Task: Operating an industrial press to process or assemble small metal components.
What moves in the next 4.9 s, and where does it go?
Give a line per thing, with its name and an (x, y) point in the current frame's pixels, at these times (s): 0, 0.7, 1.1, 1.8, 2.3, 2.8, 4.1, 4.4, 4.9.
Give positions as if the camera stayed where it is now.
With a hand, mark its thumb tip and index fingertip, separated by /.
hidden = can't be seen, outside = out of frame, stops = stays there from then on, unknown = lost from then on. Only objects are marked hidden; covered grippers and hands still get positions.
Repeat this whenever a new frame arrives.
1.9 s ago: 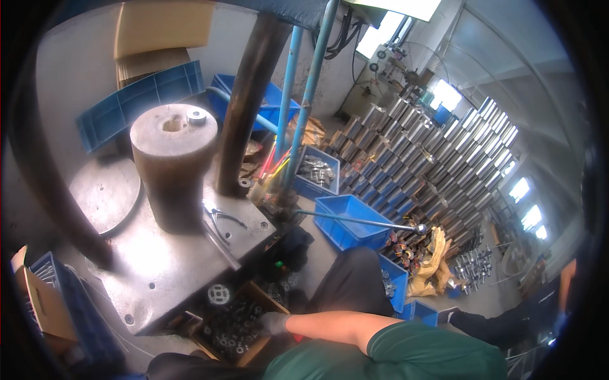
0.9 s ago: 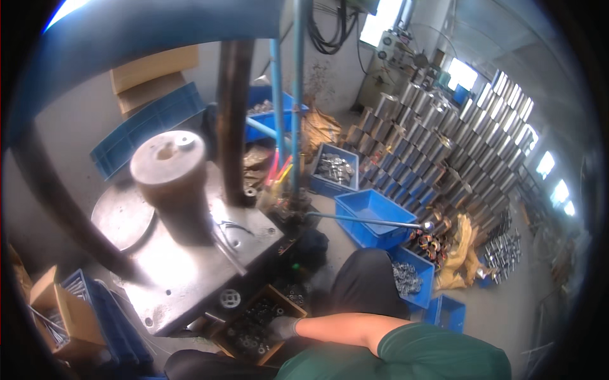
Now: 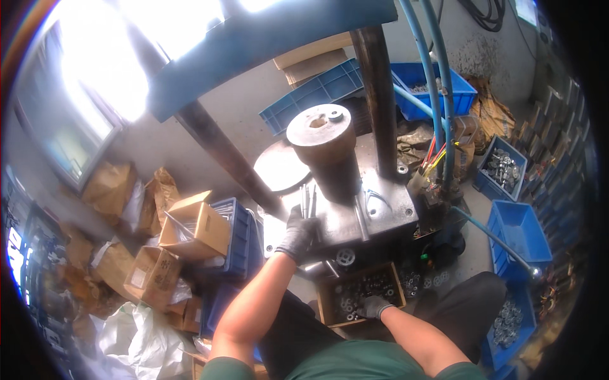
bunch of steel rods: (308, 201) (320, 211) stops
left hand: (319, 218)/(311, 210) (306, 208)/(307, 198) (301, 217)/(298, 206) (295, 214)/(296, 206) (299, 210)/(305, 203) (310, 219)/(311, 206) (346, 249)/(350, 240) (341, 245)/(345, 238) (342, 250)/(349, 241)
right hand: (353, 310)/(356, 305) (372, 288)/(372, 283) (370, 286)/(369, 283) (368, 302)/(368, 295) (364, 298)/(358, 288) (381, 288)/(377, 286) (367, 207)/(363, 197) (366, 211)/(362, 201) (355, 224)/(353, 214)

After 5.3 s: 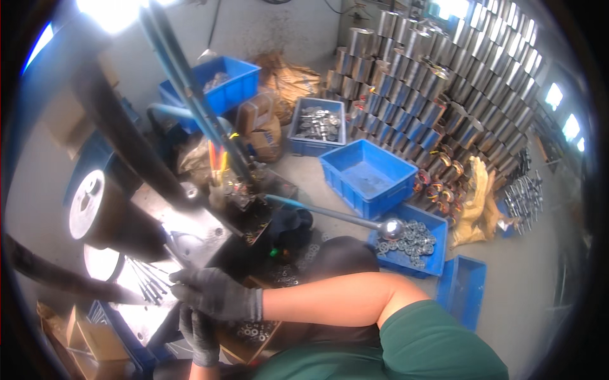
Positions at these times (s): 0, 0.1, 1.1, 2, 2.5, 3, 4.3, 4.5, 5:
steel shaft: hidden hidden (211, 288) (214, 268) (200, 266) (219, 216) (201, 263) (203, 250) (207, 237)
perforated round metal part: (198, 306) (198, 306) (198, 306) (198, 306) (198, 306) (195, 307) (227, 310) (114, 256) (86, 191)
left hand: (195, 309)/(197, 299) (197, 311)/(199, 298) (214, 308)/(222, 295) (217, 291)/(221, 281) (204, 290)/(208, 279) (215, 297)/(211, 288) (231, 317)/(223, 305) (132, 275)/(113, 257) (95, 186)/(89, 182)
right hand: (179, 293)/(172, 281) (186, 299)/(178, 288) (209, 280)/(197, 265) (213, 262)/(201, 250) (197, 270)/(194, 265) (210, 216)/(209, 212) (201, 262)/(191, 249) (201, 251)/(191, 239) (207, 231)/(196, 222)

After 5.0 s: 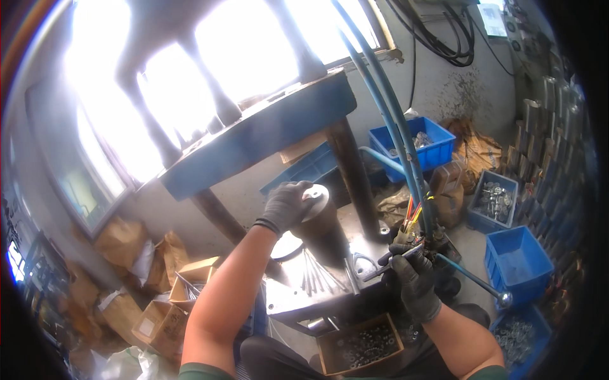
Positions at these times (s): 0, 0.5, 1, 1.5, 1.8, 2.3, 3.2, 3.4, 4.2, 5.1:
steel shaft: (393, 262) (432, 243) (436, 243) (430, 240) (424, 244) (403, 251) (373, 320) (372, 318) (361, 300) (282, 187)
metal sleeve tube: (351, 276) (351, 276) (351, 276) (351, 276) (351, 276) (351, 276) (357, 275) (358, 274) (348, 265) (242, 176)
left hand: (315, 195)/(308, 189) (330, 207)/(331, 203) (352, 229)/(353, 226) (373, 253)/(378, 241) (331, 237)/(333, 217) (310, 201)/(304, 195) (382, 331)/(388, 328) (381, 325)/(386, 325) (367, 307)/(363, 288) (280, 183)/(269, 177)
right hand: (396, 258)/(390, 250) (439, 235)/(434, 226) (442, 236)/(436, 226) (440, 230)/(432, 223) (437, 232)/(429, 226) (414, 238)/(407, 236) (406, 307)/(397, 302) (434, 335)/(425, 335) (477, 206)/(474, 192) (442, 161)/(443, 152)

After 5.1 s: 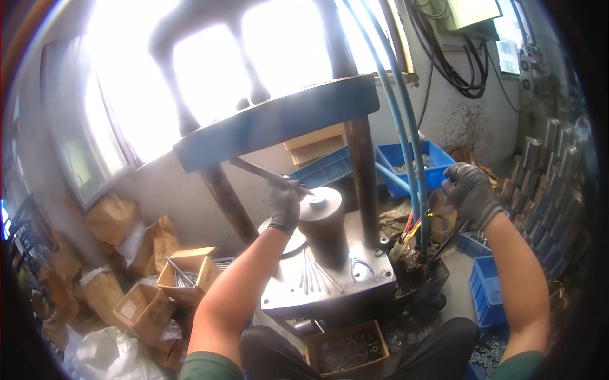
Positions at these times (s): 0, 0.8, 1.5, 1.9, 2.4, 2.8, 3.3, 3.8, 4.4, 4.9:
steel shaft: (295, 186) (299, 181) (310, 174) (314, 178) (316, 175) (317, 175) (318, 179) (316, 179) stops
metal sleeve tube: (255, 170) (267, 155) (299, 135) (305, 136) (309, 134) (311, 134) (312, 139) (311, 138) (309, 140) (311, 144)
left hand: (294, 182)/(284, 175) (300, 178)/(291, 168) (313, 175)/(308, 166) (318, 179)/(317, 180) (321, 179)/(318, 177) (321, 179)/(319, 176) (320, 179)/(320, 176) (319, 174)/(320, 178) (311, 171)/(318, 177) (313, 174)/(318, 177)
right hand: (447, 181)/(448, 173) (444, 181)/(446, 170) (469, 262)/(470, 243) (465, 336)/(467, 323) (467, 334)/(468, 330) (466, 332)/(469, 330) (480, 274)/(477, 263) (478, 293)/(472, 278) (467, 335)/(467, 327) (465, 343)/(469, 339)

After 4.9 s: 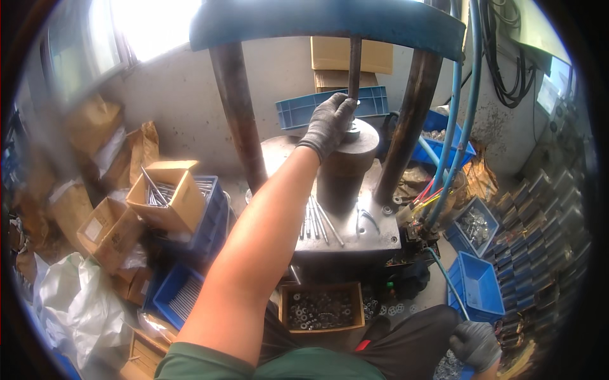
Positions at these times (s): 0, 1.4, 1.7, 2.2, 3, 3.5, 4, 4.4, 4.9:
steel shaft: (350, 110) hidden (353, 118) (362, 271) (345, 269) (262, 201) stops
metal sleeve tube: (354, 68) (353, 73) (357, 75) (367, 218) (345, 235) stops
perforated round metal part: (350, 134) (350, 134) (351, 136) (362, 286) (298, 230) (271, 204) (266, 202) stops
left hand: (354, 99)/(354, 106) (355, 104)/(355, 100) (358, 109)/(359, 106) (367, 248)/(375, 258) (351, 265)/(353, 264) (253, 196)/(257, 201) (296, 214)/(292, 204) (300, 215)/(302, 209) (300, 234)/(298, 211)
right hand: (454, 339)/(457, 336) (510, 220)/(510, 209) (500, 162)/(501, 162) (505, 203)/(505, 202) (473, 289)/(476, 279) (480, 288)/(481, 277) (369, 330)/(373, 318) (343, 318)/(346, 313) (320, 312)/(319, 302)

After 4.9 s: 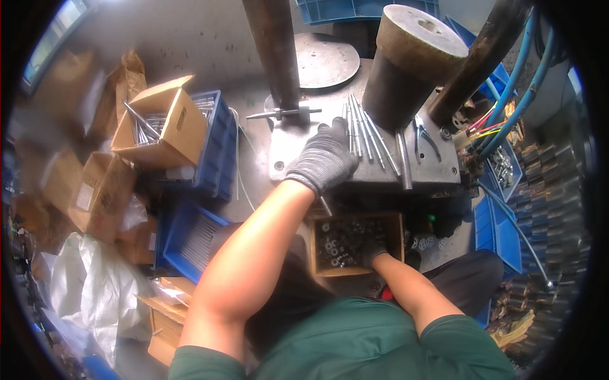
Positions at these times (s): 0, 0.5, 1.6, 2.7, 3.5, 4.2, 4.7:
steel shaft: hidden (344, 127) (333, 120) (340, 146) (415, 202) (412, 200) hidden
left hand: (344, 157)/(337, 126) (347, 137)/(343, 132) (334, 137)/(333, 128) (348, 140)/(342, 124) (412, 228)/(411, 206) (420, 222)/(406, 199) (380, 180)/(386, 173)
right hand: (348, 243)/(347, 230) (359, 242)/(360, 233) (348, 253)/(349, 244) (410, 151)/(412, 139) (443, 167)/(433, 154) (429, 159)/(417, 164) (412, 191)/(413, 177)

